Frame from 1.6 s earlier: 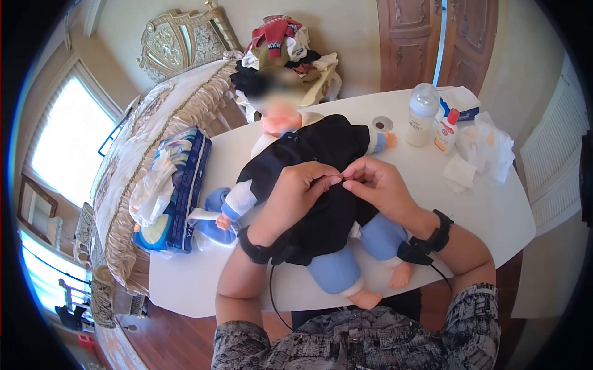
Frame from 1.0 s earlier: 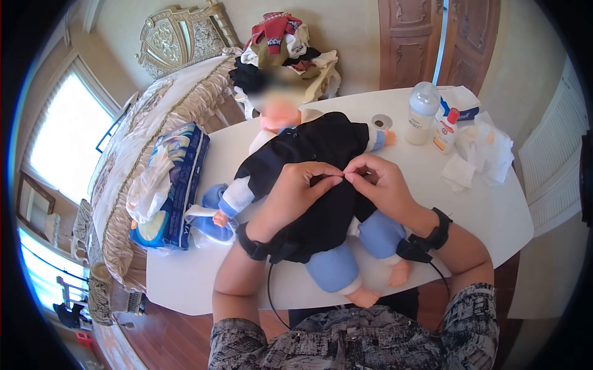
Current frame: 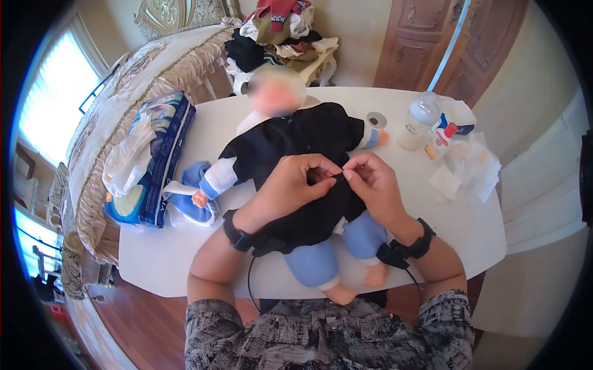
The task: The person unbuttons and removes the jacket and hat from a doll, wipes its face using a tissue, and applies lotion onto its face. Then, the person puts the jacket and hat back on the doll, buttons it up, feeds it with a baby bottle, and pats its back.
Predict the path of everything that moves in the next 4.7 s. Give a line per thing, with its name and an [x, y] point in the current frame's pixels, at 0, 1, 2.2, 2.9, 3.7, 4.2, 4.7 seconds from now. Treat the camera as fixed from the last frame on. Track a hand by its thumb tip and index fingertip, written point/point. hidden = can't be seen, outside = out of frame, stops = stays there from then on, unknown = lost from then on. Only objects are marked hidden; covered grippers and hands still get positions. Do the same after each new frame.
baby doll: [302, 162] [302, 162] [302, 162] [302, 162] [302, 162] [302, 162] [301, 174]
black jacket with cream collar: [304, 176] [294, 165] [289, 182] [309, 184] [296, 186] [293, 191] [306, 188]
left hand: [331, 183]/[335, 175] [336, 181]/[338, 179] [285, 266]/[284, 255] [250, 131]/[243, 126] [282, 221]/[292, 200] [219, 164]/[220, 158] [231, 179]/[219, 177]
right hand: [346, 173]/[347, 168] [345, 186]/[344, 172] [380, 226]/[372, 217] [315, 102]/[310, 95] [329, 174]/[332, 163] [307, 145]/[311, 136] [360, 118]/[370, 115]

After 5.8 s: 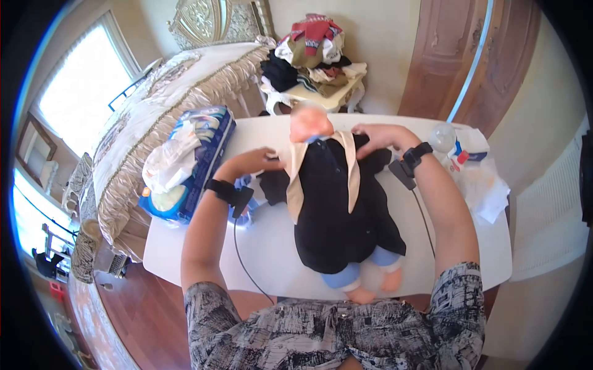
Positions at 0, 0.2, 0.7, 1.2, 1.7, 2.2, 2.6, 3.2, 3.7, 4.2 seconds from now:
black jacket with cream collar: [337, 205] [334, 203] [337, 205] [338, 206] [339, 219] [345, 215] [340, 219] [344, 217] [355, 208] [347, 211]
blue and white baby hat: [241, 205] [241, 205] [241, 205] [241, 205] [241, 205] [219, 205] [232, 168] [301, 70] [308, 76] [305, 79]
left hand: [283, 166]/[273, 158] [285, 178]/[272, 179] [298, 164]/[299, 159] [294, 182]/[276, 158] [303, 200]/[281, 170] [237, 197]/[242, 177] [234, 145]/[230, 141] [284, 84]/[299, 82] [273, 106]/[279, 88] [278, 123]/[277, 96]
right hand: [358, 157]/[354, 133] [358, 165]/[343, 147] [339, 153]/[331, 134] [357, 120]/[341, 123] [353, 161]/[340, 133] [359, 169]/[348, 135] [354, 170]/[342, 134] [354, 167]/[341, 136] [332, 109]/[324, 97] [319, 100]/[313, 98]

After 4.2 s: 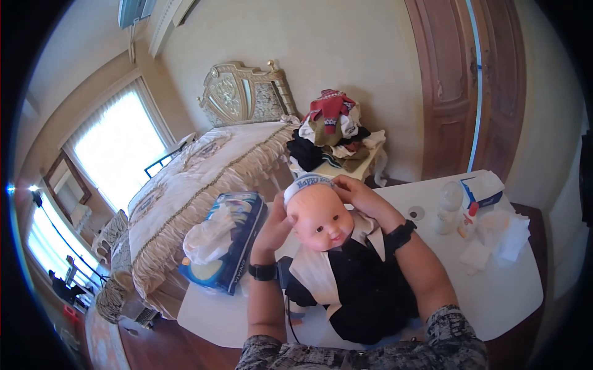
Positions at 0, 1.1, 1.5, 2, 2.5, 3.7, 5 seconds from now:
baby doll: [350, 265] [358, 268] [354, 269] [352, 269] [350, 269] [363, 273] [363, 280]
black jacket with cream collar: [357, 282] [363, 282] [360, 282] [359, 285] [358, 287] [372, 290] [372, 288]
blue and white baby hat: [309, 183] [324, 196] [316, 203] [295, 208] [293, 207] [291, 217] [301, 215]
left hand: [294, 216]/[295, 190] [325, 236]/[308, 218] [288, 208]/[302, 204] unknown
right hand: [331, 189]/[327, 188] [358, 206]/[358, 199] [351, 212]/[350, 202] [342, 221]/[332, 196] [339, 206]/[339, 200] [325, 202]/[326, 188] [383, 350]/[387, 335]

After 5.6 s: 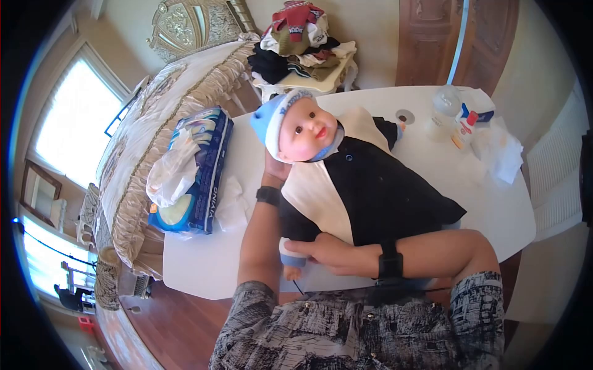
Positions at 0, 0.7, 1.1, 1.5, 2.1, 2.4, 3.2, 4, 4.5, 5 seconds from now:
baby doll: [357, 183] [350, 191] [340, 210] [336, 225] [349, 233] [351, 231] [341, 211] [332, 211] [346, 245] [347, 246]
black jacket with cream collar: [369, 192] [365, 196] [355, 207] [351, 218] [363, 229] [365, 227] [354, 204] [346, 209] [361, 238] [366, 239]
blue and white baby hat: [273, 118] [234, 163] [223, 218] [216, 229] [217, 249] [217, 250] [209, 225] [195, 227] [209, 250] [209, 247]
left hand: [272, 133]/[288, 124] [282, 144]/[310, 136] [261, 206]/[294, 198] [281, 202]/[323, 199] [289, 244]/[343, 234] [290, 253]/[340, 245] [242, 188]/[289, 172] [288, 182]/[299, 186] [324, 243]/[379, 195] [309, 258]/[381, 214]
right hand: [288, 247]/[293, 262] [328, 271]/[364, 280] [330, 289]/[360, 282] [369, 274]/[367, 265] [416, 181]/[409, 177] [428, 180]/[422, 172] [424, 253]/[415, 244] [415, 227]/[402, 211] [455, 202]/[441, 196] [452, 194]/[439, 188]

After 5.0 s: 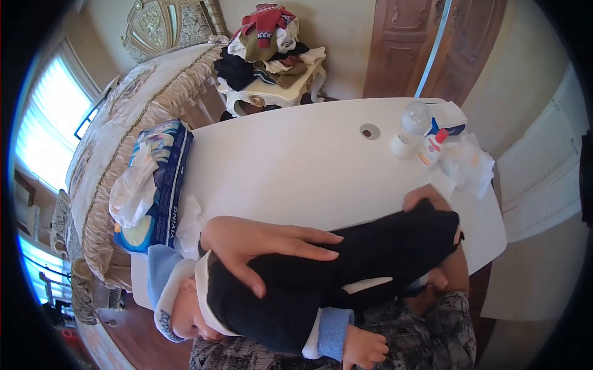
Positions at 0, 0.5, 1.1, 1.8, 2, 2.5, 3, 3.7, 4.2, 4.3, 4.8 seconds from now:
baby doll: [301, 282] [303, 264] [279, 235] [266, 233] [284, 226] [293, 233] [266, 239] [256, 240] [256, 238] stops
black jacket with cream collar: [320, 276] [317, 260] [302, 233] [279, 233] [298, 229] [305, 235] [280, 241] [274, 249] [274, 247] stops
blue and white baby hat: [167, 287] [171, 275] [168, 248] [173, 230] [170, 232] [169, 234] [169, 236] [180, 232] stops
folded white tissue: [442, 184] [442, 184] [442, 184] [442, 184] [442, 184] [436, 186] [407, 183] [292, 135] [271, 173] [267, 176] [281, 147]
left hand: [260, 301]/[333, 256] [267, 266]/[322, 245] [246, 177]/[276, 154] [188, 188]/[224, 162] [211, 199]/[254, 174] [226, 226]/[270, 208] [198, 162]/[231, 141] [165, 160]/[186, 137] [181, 172]/[203, 149] stops
right hand: [414, 223]/[400, 217] [444, 207]/[435, 189] [387, 270]/[367, 250] [331, 257]/[289, 239] [334, 249]/[299, 230] [442, 193]/[441, 176] [412, 185]/[413, 179] [296, 118]/[290, 118] [282, 151]/[285, 165] [278, 163]/[279, 170] [279, 148]/[276, 131]

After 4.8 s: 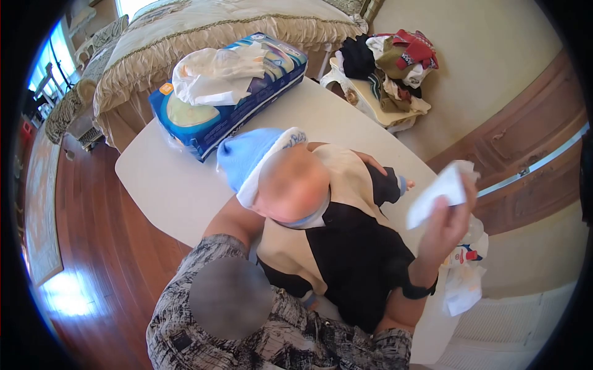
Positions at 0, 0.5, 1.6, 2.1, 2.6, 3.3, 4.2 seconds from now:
blue and white baby hat: [253, 160] [253, 161] hidden hidden hidden hidden [236, 152]
folded white tissue: [437, 194] [324, 204] [327, 215] [331, 221] stops
baby bottle: [458, 235] [458, 235] [458, 235] [458, 235] [460, 233] [459, 205] [370, 158]
clear bottle cap: [470, 230] [470, 230] [470, 230] [470, 230] [474, 225] [477, 199] [467, 161]
right hand: [439, 194]/[444, 181] [314, 259]/[314, 241] [323, 242]/[324, 216] [420, 231]/[438, 205] [461, 222]/[485, 221] [456, 207]/[487, 185] [448, 164]/[475, 147]

